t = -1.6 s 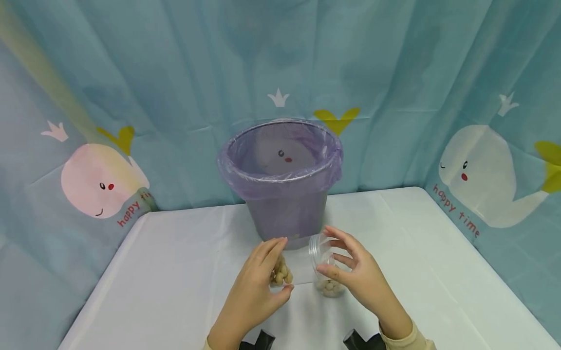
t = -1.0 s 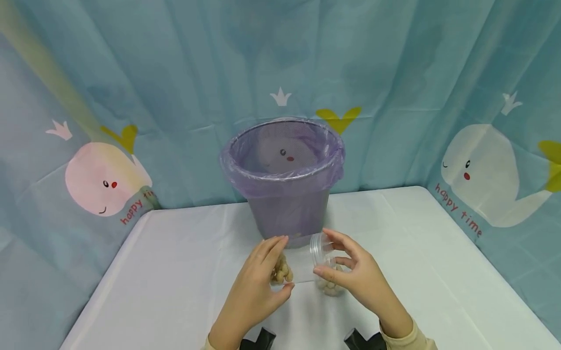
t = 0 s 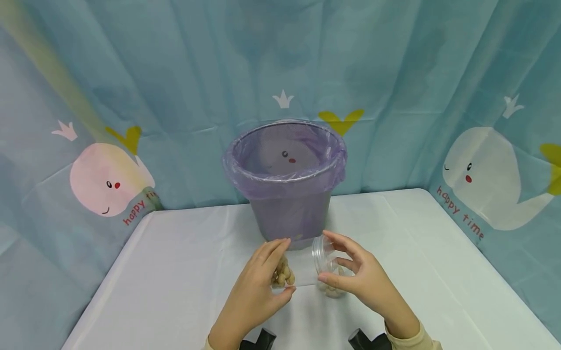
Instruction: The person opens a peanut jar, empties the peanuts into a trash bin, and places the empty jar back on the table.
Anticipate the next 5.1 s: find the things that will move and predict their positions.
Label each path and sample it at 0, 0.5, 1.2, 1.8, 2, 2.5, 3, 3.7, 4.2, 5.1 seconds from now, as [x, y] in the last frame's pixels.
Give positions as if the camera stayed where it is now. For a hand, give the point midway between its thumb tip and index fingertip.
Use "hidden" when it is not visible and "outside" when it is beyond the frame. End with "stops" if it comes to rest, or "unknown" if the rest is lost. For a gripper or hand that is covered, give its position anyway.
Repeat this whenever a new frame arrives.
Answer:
clear plastic jar of peanuts: [296, 262] [296, 263] [296, 264] [287, 260] [278, 256] [260, 250] [247, 248] [243, 246] [240, 246] [236, 246]
clear round jar lid: [323, 257] [324, 257] [323, 257] [325, 256] [323, 257] [312, 262] [302, 272] [289, 280] [285, 281] [285, 286]
left hand: [286, 267] [286, 267] [285, 268] [273, 264] [264, 260] [244, 254] [232, 253] [227, 252] [224, 252] [220, 251]
right hand: [315, 254] [316, 250] [316, 253] [315, 253] [313, 255] [302, 261] [289, 271] [273, 281] [270, 281] [273, 288]

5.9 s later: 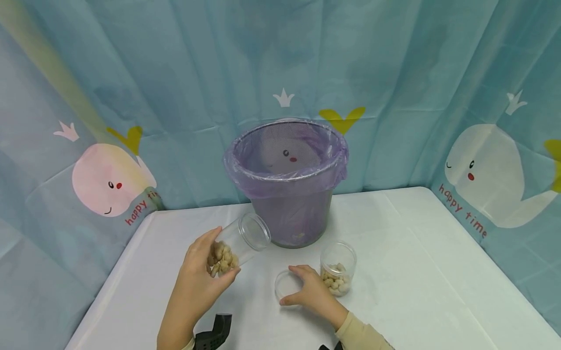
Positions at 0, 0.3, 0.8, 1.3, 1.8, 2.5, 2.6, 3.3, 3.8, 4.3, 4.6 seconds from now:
clear plastic jar of peanuts: [238, 245] [238, 245] [238, 246] [239, 246] [238, 246] [237, 243] [235, 241] [208, 216] [190, 191] [196, 173] [201, 158]
left hand: [223, 251] [221, 251] [222, 252] [223, 252] [223, 252] [221, 248] [219, 246] [194, 222] [175, 199] [179, 179] [184, 165]
right hand: [279, 288] [280, 289] [278, 290] [278, 291] [277, 292] [278, 282] [276, 282] [282, 254] [319, 207] [340, 156] [343, 135]

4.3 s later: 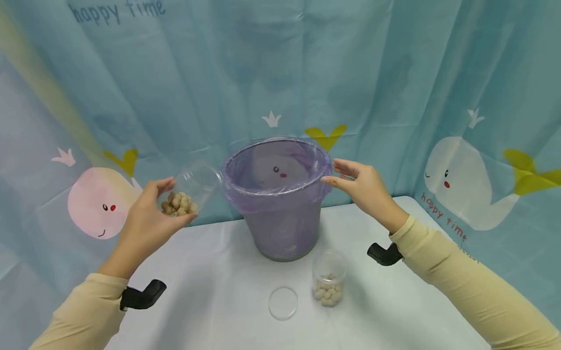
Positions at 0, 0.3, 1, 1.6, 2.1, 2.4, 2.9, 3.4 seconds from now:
clear plastic jar of peanuts: [191, 192] [195, 177] [206, 152] [220, 148] [225, 150] [227, 150] [228, 150] [234, 155]
left hand: [175, 198] [179, 185] [190, 157] [203, 152] [208, 154] [210, 154] [211, 154] [217, 158]
right hand: [323, 171] [325, 151] [322, 130] [316, 132] [316, 141] [314, 145] [314, 151] [315, 151]

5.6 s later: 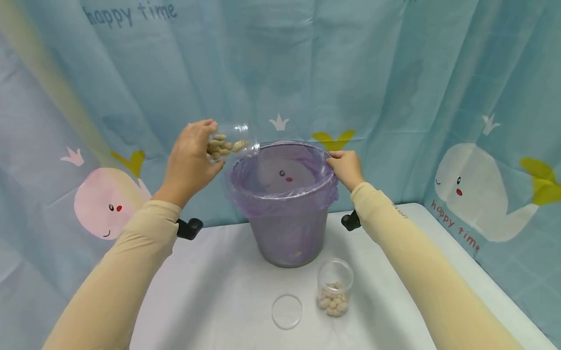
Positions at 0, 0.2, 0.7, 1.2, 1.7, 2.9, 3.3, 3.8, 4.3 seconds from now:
clear plastic jar of peanuts: [231, 141] [239, 158] [242, 158] [244, 157] [246, 159] [248, 148] [252, 159] [252, 147] hidden
left hand: [214, 147] [220, 154] [221, 151] [223, 152] [226, 153] [229, 147] [233, 152] [234, 148] unknown

